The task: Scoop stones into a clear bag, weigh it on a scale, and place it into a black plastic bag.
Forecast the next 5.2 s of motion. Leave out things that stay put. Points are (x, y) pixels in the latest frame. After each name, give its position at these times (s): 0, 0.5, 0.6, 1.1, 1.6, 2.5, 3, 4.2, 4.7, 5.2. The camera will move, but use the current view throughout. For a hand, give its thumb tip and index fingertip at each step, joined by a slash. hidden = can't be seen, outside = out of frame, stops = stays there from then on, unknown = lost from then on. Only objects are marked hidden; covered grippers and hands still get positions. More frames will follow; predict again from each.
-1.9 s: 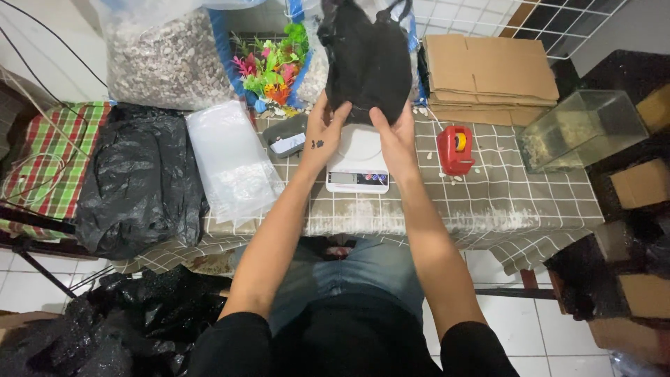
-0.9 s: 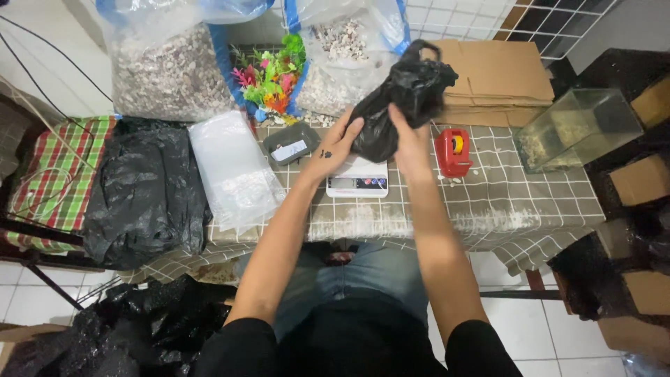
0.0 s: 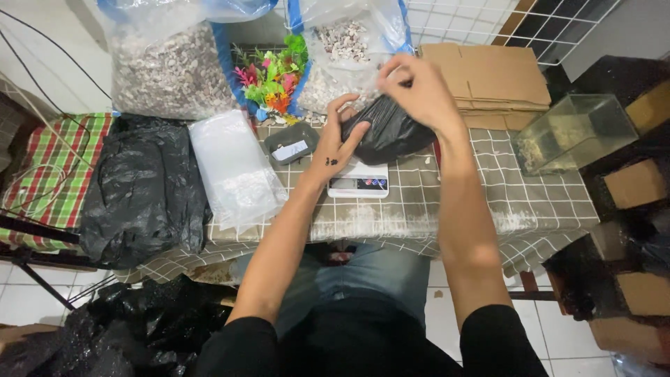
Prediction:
filled black plastic bag: (387, 128) (349, 70) (362, 70) (388, 87) (386, 84) (370, 90) (347, 107) (347, 136) (361, 140) (359, 122)
left hand: (363, 122)/(357, 99) (311, 97)/(320, 86) (325, 100)/(329, 88) (360, 116)/(361, 105) (364, 120)/(372, 117) (371, 119)/(353, 94) (365, 114)/(352, 97) (347, 107)/(337, 83) (361, 123)/(362, 115) (343, 107)/(350, 108)
right hand: (377, 84)/(379, 81) (363, 114)/(374, 92) (354, 117)/(360, 103) (382, 116)/(378, 105) (395, 112)/(389, 108) (390, 118)/(385, 109) (374, 121)/(387, 107) (355, 148)/(367, 102) (370, 144)/(383, 112) (358, 127)/(377, 99)

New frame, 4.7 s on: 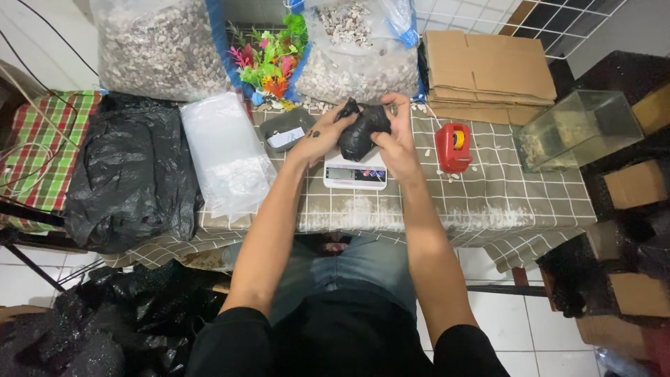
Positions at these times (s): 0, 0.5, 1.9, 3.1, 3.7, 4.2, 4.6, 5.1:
filled black plastic bag: (362, 130) (361, 112) (361, 126) (371, 102) (370, 106) (369, 120) (364, 127) (370, 129)
left hand: (363, 113)/(364, 104) (344, 95)/(352, 96) (360, 101)/(359, 112) (359, 106)/(358, 79) (360, 113)/(360, 92) (372, 118)/(361, 111) (357, 130)/(366, 106) (378, 137)/(377, 114)
right hand: (371, 134)/(386, 102) (359, 117)/(380, 88) (374, 121)/(367, 97) (383, 106)/(389, 90) (381, 115)/(391, 96) (377, 130)/(381, 112) (362, 150)/(372, 110) (420, 95)/(425, 81)

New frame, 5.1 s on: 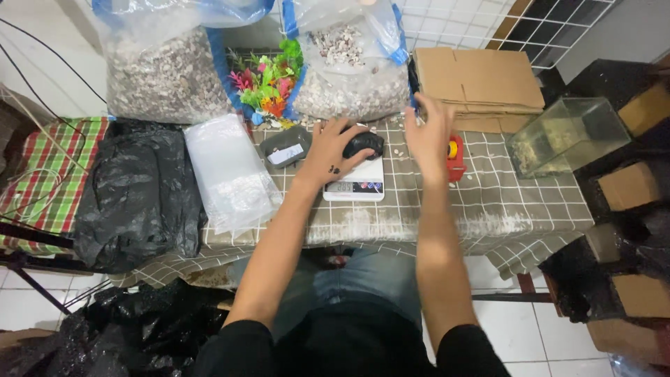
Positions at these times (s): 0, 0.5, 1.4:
flattened cardboard box: (477, 78) (475, 79) (371, 65)
left hand: (370, 152)/(368, 130) (331, 108)/(327, 90) (289, 105)/(275, 92)
right hand: (408, 110)/(413, 97) (435, 103)/(435, 95) (405, 129)/(415, 126)

